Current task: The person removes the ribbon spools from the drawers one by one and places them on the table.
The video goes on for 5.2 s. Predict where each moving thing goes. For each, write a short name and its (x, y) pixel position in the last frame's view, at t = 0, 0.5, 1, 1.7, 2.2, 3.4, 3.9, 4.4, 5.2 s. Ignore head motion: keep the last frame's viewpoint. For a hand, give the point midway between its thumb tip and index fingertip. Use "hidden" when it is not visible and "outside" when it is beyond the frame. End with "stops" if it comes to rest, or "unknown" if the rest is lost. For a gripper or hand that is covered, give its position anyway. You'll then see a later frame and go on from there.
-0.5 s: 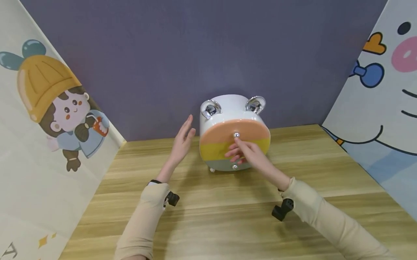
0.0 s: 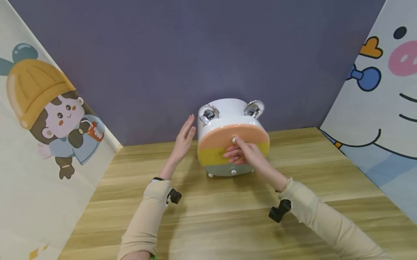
orange drawer with silver knob: (234, 136) (234, 136) (234, 137) (234, 137) (235, 140) (237, 150) (238, 154) (239, 157) (241, 165)
right hand: (232, 144) (232, 142) (232, 142) (233, 142) (234, 145) (237, 157) (238, 163) (240, 167) (243, 176)

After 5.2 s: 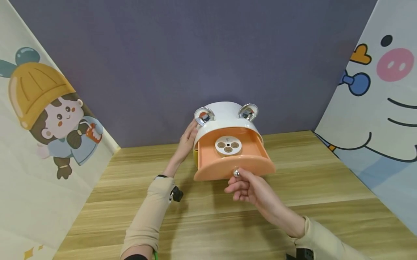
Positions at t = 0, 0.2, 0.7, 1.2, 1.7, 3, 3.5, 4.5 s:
white ribbon spool with round holes: (228, 145) (228, 145) (228, 145) (228, 145) (228, 145) (228, 146) (228, 146) (235, 138)
right hand: (236, 176) (236, 178) (235, 181) (234, 201) (248, 156) (230, 147) (229, 148) (238, 140)

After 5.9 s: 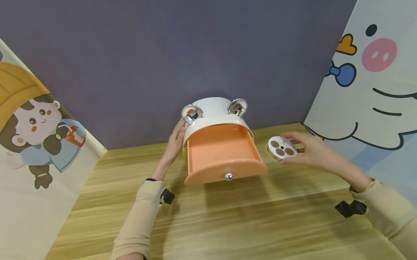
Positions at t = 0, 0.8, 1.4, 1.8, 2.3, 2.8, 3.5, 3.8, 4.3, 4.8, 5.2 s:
white ribbon spool with round holes: (281, 148) (278, 163) (272, 172) (271, 174) (270, 175) (269, 176) (255, 182) stops
right hand: (284, 150) (280, 169) (277, 177) (276, 179) (275, 182) (276, 182) (276, 182) (264, 190) (240, 196) (227, 187) (226, 185)

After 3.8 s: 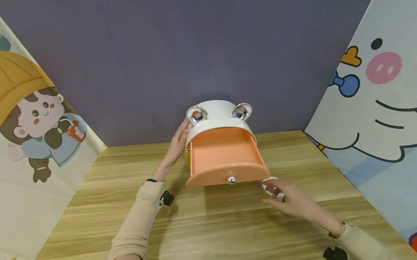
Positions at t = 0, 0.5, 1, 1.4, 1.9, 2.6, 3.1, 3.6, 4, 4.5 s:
orange drawer with silver knob: (229, 169) (229, 169) (229, 169) (228, 169) (228, 168) (226, 158) (225, 150) (224, 144) (222, 141) (222, 139)
right hand: (265, 195) (241, 200) (229, 191) (228, 188) (227, 186) (224, 172) (223, 161) (221, 154) (219, 150) (219, 147)

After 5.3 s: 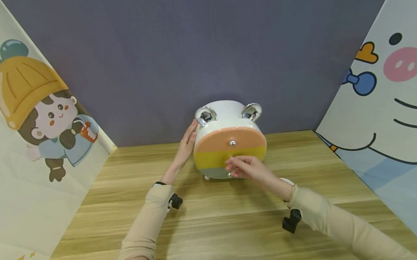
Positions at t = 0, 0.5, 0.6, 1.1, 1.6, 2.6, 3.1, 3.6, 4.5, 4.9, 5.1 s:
yellow drawer with silver knob: (227, 156) (227, 156) (227, 156) (230, 155) (230, 156) (233, 161) (234, 167) (234, 172) (236, 180) (237, 182) (237, 183)
right hand: (231, 163) (231, 167) (231, 165) (230, 163) (229, 162) (230, 169) (232, 175) (233, 181) (235, 191) (236, 194) (236, 196)

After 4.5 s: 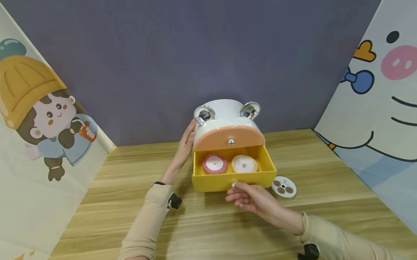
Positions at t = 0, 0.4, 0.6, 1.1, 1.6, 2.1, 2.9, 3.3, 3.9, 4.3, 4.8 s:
pink ribbon spool: (214, 164) (214, 164) (214, 164) (214, 164) (214, 164) (214, 164) (206, 172) (207, 172) (208, 168) (222, 164) (274, 162)
right hand: (233, 189) (235, 193) (235, 194) (235, 198) (232, 207) (213, 166) (210, 170) (211, 171) (211, 167) (225, 165) (271, 162)

